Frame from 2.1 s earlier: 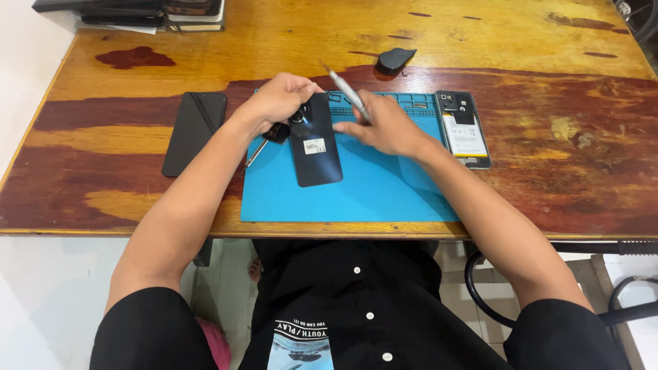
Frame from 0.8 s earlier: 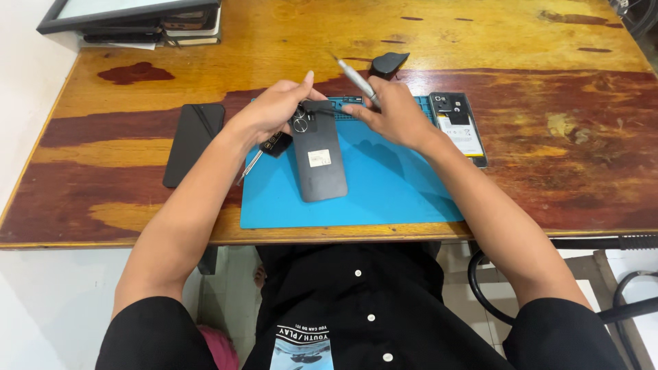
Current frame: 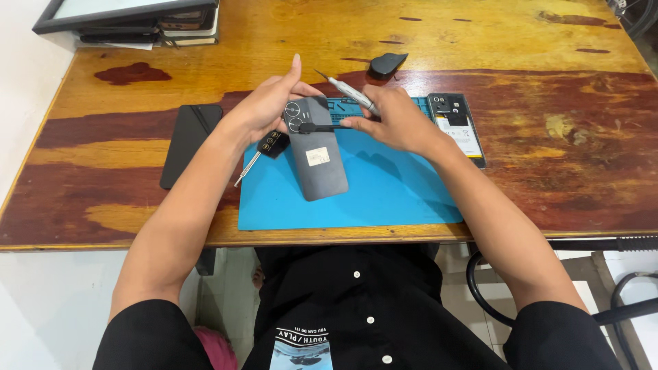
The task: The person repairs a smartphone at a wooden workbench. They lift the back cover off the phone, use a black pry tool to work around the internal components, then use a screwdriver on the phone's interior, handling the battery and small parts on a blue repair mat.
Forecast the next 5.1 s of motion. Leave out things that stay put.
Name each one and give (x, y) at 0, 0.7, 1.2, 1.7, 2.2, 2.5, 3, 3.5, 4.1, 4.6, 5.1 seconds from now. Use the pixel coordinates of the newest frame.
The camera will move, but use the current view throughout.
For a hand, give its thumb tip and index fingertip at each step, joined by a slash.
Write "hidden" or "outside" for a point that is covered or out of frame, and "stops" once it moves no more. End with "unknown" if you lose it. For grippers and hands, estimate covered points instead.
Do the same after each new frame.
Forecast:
dark phone back cover with white sticker: (316, 150) (324, 152) (322, 141) (327, 120) (334, 118) (327, 115) (336, 125) (336, 123) (335, 124) (344, 127) (346, 104)
silver precision screwdriver: (350, 92) (353, 87) (359, 84) (361, 79) (352, 82) (373, 64) (368, 77) (343, 96) (361, 82) (361, 76) (384, 69)
black cleaning brush: (333, 126) (335, 121) (338, 116) (340, 111) (331, 110) (345, 94) (344, 101) (330, 117) (341, 103) (341, 95) (359, 89)
left hand: (300, 50)/(328, 94) (305, 53)/(335, 99) (292, 39)/(325, 83) (302, 48)/(322, 70) (305, 62)/(325, 78) (303, 57)/(320, 76) (312, 66)/(327, 88) (312, 66)/(328, 87) (311, 65)/(325, 89) (303, 53)/(332, 79) (302, 54)/(325, 68)
right hand: (343, 126)/(372, 118) (347, 120)/(374, 115) (348, 114)/(377, 112) (353, 107)/(378, 107) (341, 109)/(369, 109) (358, 91)/(386, 97) (354, 102)/(382, 101) (340, 117)/(369, 113) (352, 105)/(378, 102) (351, 94)/(377, 94) (369, 89)/(389, 86)

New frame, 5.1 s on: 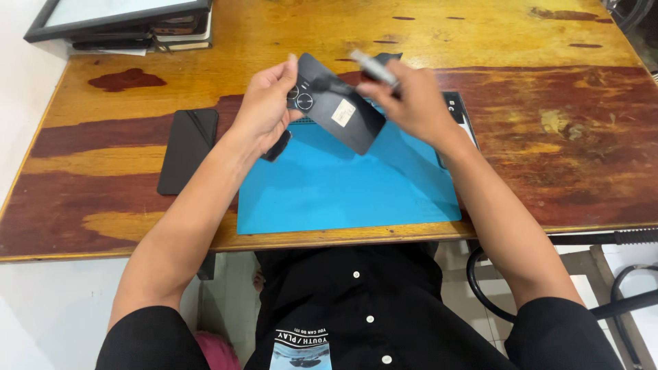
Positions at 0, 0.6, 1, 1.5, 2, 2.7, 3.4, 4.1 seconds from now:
dark phone back cover with white sticker: (335, 106) (400, 114) (425, 136) (431, 145) stops
silver precision screwdriver: (375, 69) (424, 50) (447, 82) (414, 79) (376, 114) (373, 110) (396, 85) (391, 88)
black cleaning brush: (350, 90) (405, 70) (429, 103) (395, 99) (372, 127) (382, 132) stops
black smartphone with exposed battery: (186, 150) (186, 150) (177, 155) (181, 147) hidden (278, 121) (314, 138) (364, 119)
left hand: (293, 56)/(317, 69) (256, 88)/(223, 94) (226, 129)/(178, 118) (225, 126)/(184, 101) (225, 69)/(262, 71) (267, 92)/(312, 71) (316, 135)/(306, 118) (309, 163)/(319, 116)
right hand: (361, 89)/(381, 86) (414, 90)/(432, 72) (444, 121)/(458, 95) (404, 108)/(430, 104) (376, 139)/(398, 121) (367, 114)/(389, 115) (386, 86)/(400, 84) (384, 92)/(394, 83)

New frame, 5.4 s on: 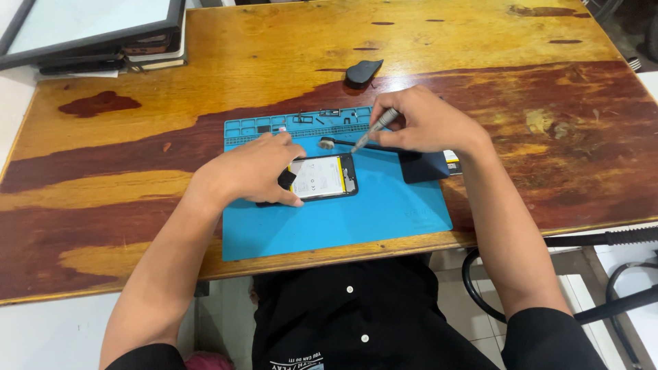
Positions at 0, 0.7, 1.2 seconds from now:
silver precision screwdriver: (374, 129) (376, 128) (382, 107)
left hand: (295, 207)/(296, 157) (297, 204)/(303, 149) (306, 161)/(300, 156)
right hand: (374, 138)/(375, 128) (382, 135)/(379, 125) (385, 113)/(386, 107)

